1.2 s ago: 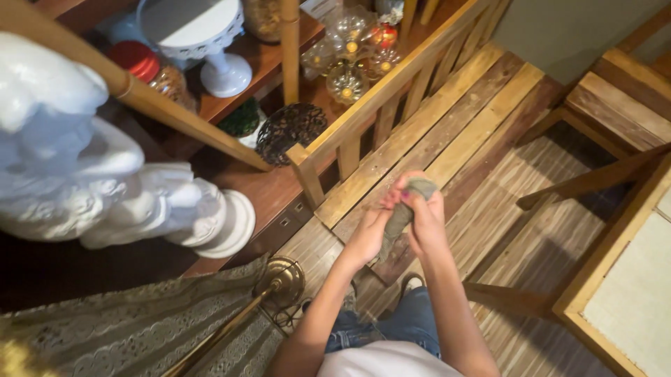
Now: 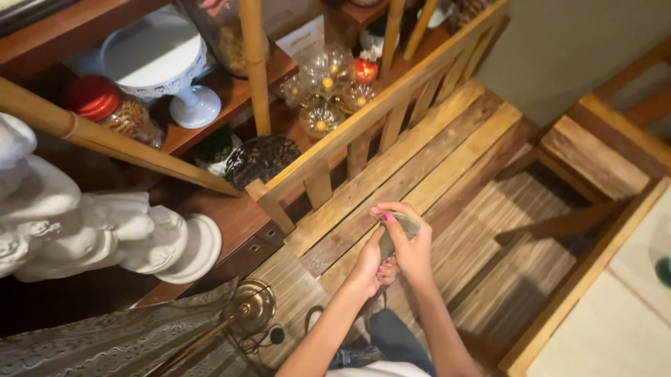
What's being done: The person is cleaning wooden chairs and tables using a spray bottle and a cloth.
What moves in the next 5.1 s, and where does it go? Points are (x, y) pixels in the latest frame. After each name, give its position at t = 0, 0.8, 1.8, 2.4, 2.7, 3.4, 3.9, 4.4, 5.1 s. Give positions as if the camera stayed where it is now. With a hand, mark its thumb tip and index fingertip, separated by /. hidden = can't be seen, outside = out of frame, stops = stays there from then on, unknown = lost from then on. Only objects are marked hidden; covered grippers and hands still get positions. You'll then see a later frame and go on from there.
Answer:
gray-green cloth: (396, 232) (391, 205) (410, 207) (410, 208) (420, 192) (392, 193) (388, 223) (386, 228) (371, 214)
left hand: (382, 224)/(387, 253) (375, 201)/(393, 212) (390, 197)/(388, 186) (390, 197)/(390, 191) (408, 202)/(386, 180) (378, 201)/(376, 172) (375, 224)/(380, 199) (369, 233)/(373, 214) (360, 218)/(363, 205)
right hand: (388, 215)/(382, 209) (399, 179)/(387, 184) (414, 188)/(411, 178) (416, 187)/(421, 173) (438, 178)/(444, 157) (394, 202)/(441, 174) (392, 229)/(429, 210) (392, 233)/(414, 212) (375, 222)/(382, 207)

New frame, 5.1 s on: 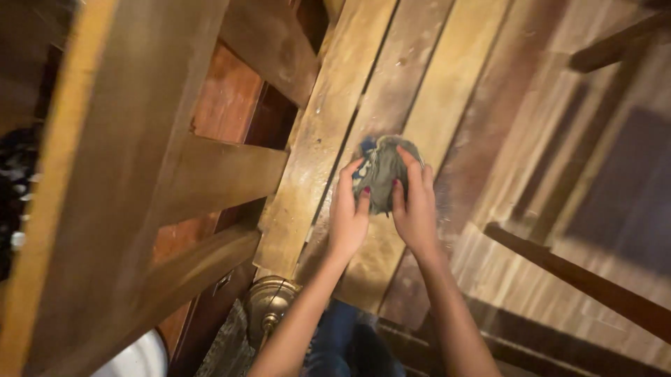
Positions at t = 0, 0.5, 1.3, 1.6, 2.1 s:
gray-green cloth: (385, 173) (370, 148) (391, 66) (367, 111) (323, 169)
left hand: (366, 191)/(360, 160) (361, 180)/(359, 150) (381, 98)/(379, 67) (361, 142)/(356, 112) (320, 203)/(313, 174)
right hand: (400, 184)/(402, 149) (361, 162)/(385, 134) (385, 81)/(399, 55) (364, 124)/(374, 97) (323, 180)/(325, 157)

